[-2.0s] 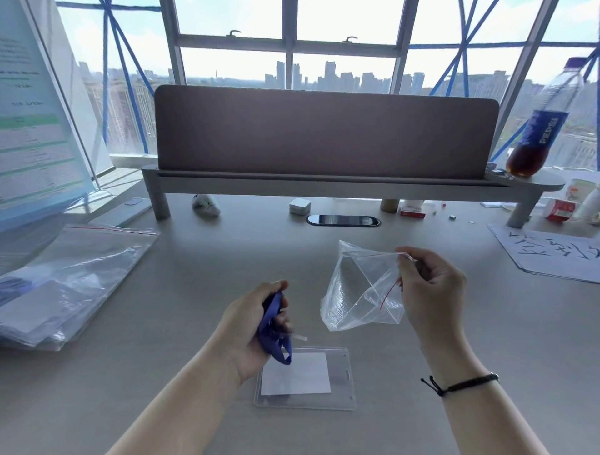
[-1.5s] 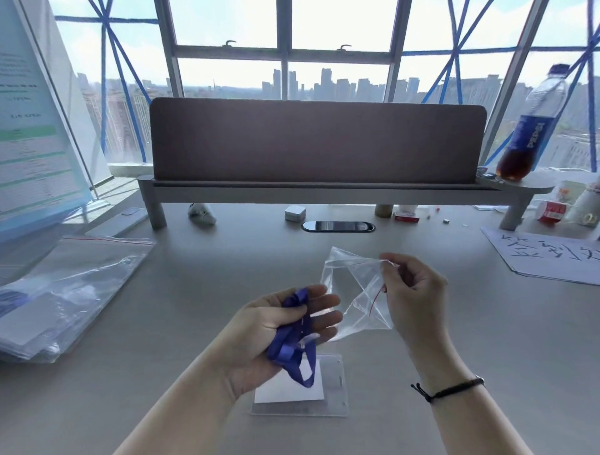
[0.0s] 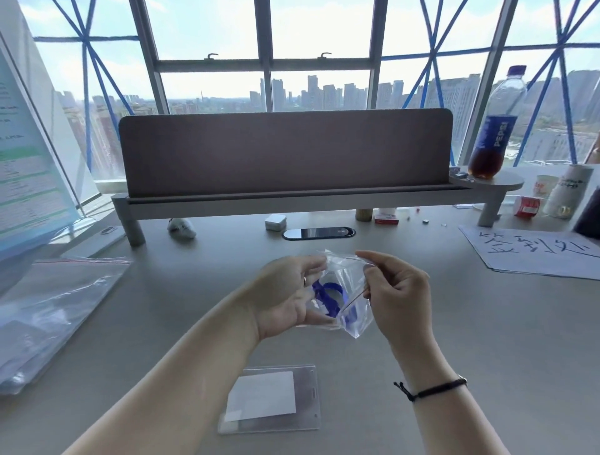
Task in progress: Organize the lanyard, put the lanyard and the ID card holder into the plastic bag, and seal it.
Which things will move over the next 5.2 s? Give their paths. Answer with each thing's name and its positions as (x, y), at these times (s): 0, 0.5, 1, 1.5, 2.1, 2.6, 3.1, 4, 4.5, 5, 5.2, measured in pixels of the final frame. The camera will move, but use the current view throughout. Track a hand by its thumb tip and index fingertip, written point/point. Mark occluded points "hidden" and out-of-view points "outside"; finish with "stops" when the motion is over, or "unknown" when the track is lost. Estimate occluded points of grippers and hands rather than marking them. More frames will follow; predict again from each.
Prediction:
blue lanyard: (328, 296) (322, 312) (308, 320) (308, 316) (316, 319) (314, 324) (282, 339) outside hidden outside outside
clear zip plastic bag: (342, 293) (326, 300) (309, 310) (311, 307) (310, 309) (320, 306) (309, 309) (190, 414) (233, 398) (248, 355) (241, 362)
clear ID card holder with white card: (269, 399) (269, 399) (268, 395) (243, 371) (303, 310) (318, 303) (293, 312) outside outside outside outside
left hand: (325, 264)/(340, 269) (284, 350)/(276, 342) (264, 430)/(255, 363) (226, 364)/(231, 339) (296, 309)/(291, 311) (291, 310)/(288, 305) (265, 309)/(269, 314) (238, 233)/(248, 258) (219, 188)/(213, 218) (171, 204)/(182, 222) (163, 205)/(174, 221)
right hand: (369, 269)/(356, 256) (372, 268)/(359, 258) (349, 280)/(335, 272) (345, 275)/(334, 271) (338, 279)/(327, 273) (345, 275)/(332, 266) (292, 312)/(287, 305) (239, 242)/(254, 254) (284, 176)/(299, 199) (322, 192)/(333, 213) (316, 191)/(320, 207)

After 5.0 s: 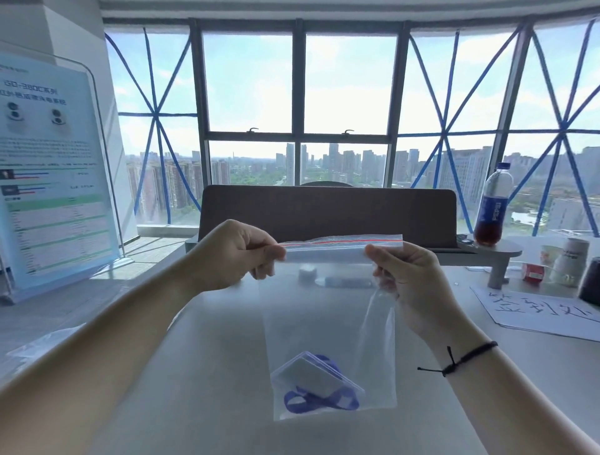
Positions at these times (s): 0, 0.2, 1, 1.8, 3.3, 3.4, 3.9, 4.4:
blue lanyard: (321, 398) (318, 405) (301, 373) (164, 363) (76, 346) (64, 350) stops
clear zip plastic bag: (332, 326) (328, 330) (309, 314) (210, 325) (109, 329) (104, 332) stops
clear ID card holder with white card: (315, 379) (313, 383) (295, 359) (178, 339) (92, 357) stops
left hand: (285, 249)/(283, 260) (280, 249)/(279, 259) (288, 360)/(291, 366) (162, 330)/(162, 342) (92, 339)/(95, 332) (78, 335)/(85, 332) (173, 343)/(178, 340) (276, 364)/(280, 360)
right hand: (365, 248)/(371, 260) (361, 247)/(363, 257) (335, 239)/(338, 246) (269, 269)/(270, 270) (108, 337)/(128, 313) (125, 331)/(144, 312) (202, 347)/(201, 336) (303, 375)/(300, 359)

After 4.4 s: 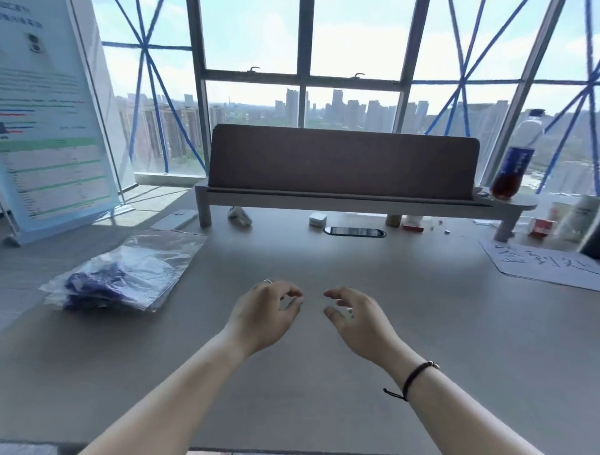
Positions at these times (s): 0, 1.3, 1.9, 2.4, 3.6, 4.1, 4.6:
blue lanyard: (96, 281) (95, 261) (120, 249) (232, 163) (582, 155) outside outside
clear zip plastic bag: (129, 268) (135, 247) (141, 235) (233, 166) (552, 158) outside outside
clear ID card holder with white card: (124, 286) (126, 262) (148, 246) (238, 161) (573, 159) outside outside
stack of clear bags with lanyards and badges: (122, 280) (137, 264) (143, 253) (234, 187) (541, 178) outside outside
left hand: (300, 299)/(302, 296) (125, 259)/(99, 278) (134, 245)/(132, 258) (213, 176)/(220, 189) (500, 194)/(475, 170) (562, 220)/(529, 195) (595, 247)/(549, 220)
right hand: (324, 309)/(321, 296) (154, 252)/(192, 269) (161, 256)/(165, 270) (268, 195)/(264, 200) (564, 189)/(546, 170) outside outside

